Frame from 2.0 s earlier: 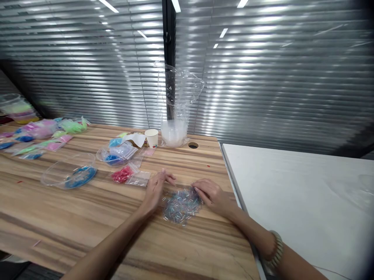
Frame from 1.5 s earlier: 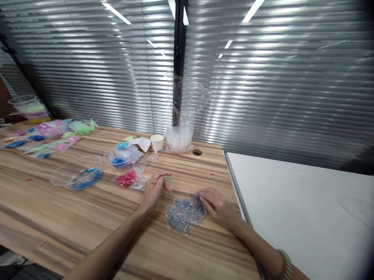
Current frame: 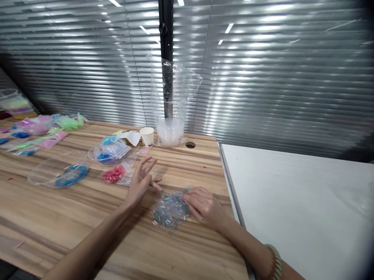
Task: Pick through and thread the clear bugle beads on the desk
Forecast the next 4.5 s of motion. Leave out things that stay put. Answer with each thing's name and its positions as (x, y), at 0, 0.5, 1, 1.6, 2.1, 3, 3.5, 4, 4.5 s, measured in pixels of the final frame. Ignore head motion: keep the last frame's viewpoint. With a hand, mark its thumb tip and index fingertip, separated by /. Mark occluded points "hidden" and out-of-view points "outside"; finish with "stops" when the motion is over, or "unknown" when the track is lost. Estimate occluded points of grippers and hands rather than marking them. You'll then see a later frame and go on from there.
left hand: (157, 173)/(150, 156) (147, 167)/(144, 155) (164, 174)/(177, 179) (169, 180)/(180, 187) (167, 177)/(179, 183) (171, 184)/(183, 188) (173, 188)/(185, 190) (158, 174)/(162, 171) (157, 186)/(157, 187)
right hand: (187, 203)/(181, 200) (187, 203)/(180, 201) (190, 198)/(184, 195) (191, 190)/(187, 190) (189, 193)/(187, 199) (187, 196)/(189, 207) (190, 194)/(187, 202) (197, 182)/(197, 187) (196, 183)/(200, 189)

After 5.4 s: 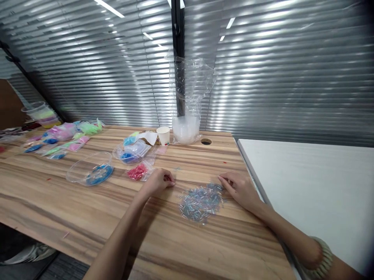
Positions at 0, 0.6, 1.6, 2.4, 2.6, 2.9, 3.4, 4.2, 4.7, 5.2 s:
left hand: (173, 184)/(174, 185) (187, 187)/(186, 190) (185, 187)/(184, 189) (176, 185)/(175, 186) (173, 183)/(171, 186) (181, 192)/(180, 189) (179, 194)/(181, 192) (171, 191)/(174, 189) (180, 193)/(181, 193) (179, 195)/(181, 193)

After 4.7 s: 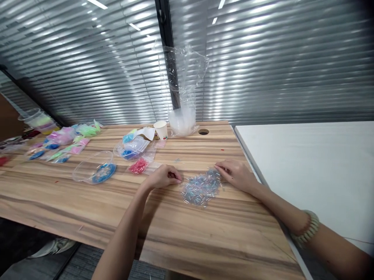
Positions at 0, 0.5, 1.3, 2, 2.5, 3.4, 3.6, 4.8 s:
left hand: (181, 183)/(182, 182) (181, 184)/(182, 182) (170, 178)/(174, 176) (182, 179)/(184, 180) stops

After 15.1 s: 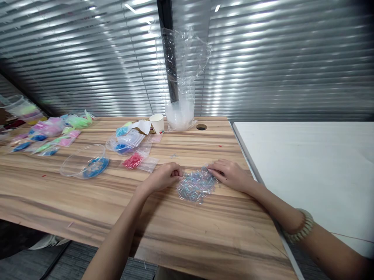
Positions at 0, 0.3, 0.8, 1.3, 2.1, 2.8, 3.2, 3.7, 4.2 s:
left hand: (179, 177)/(180, 179) (178, 176)/(178, 178) (164, 174)/(167, 173) (168, 176)/(171, 174) (170, 161)/(173, 162) (176, 180)/(180, 181) (170, 161)/(173, 162) (184, 165)/(184, 165) (172, 157)/(176, 157)
right hand: (211, 171)/(206, 171) (210, 171)/(206, 170) (210, 171)/(206, 171) (211, 170)/(207, 171) (211, 171)/(207, 171) (210, 170)/(207, 172) (210, 171)/(206, 171) (213, 168)/(208, 169) (215, 161)/(212, 161)

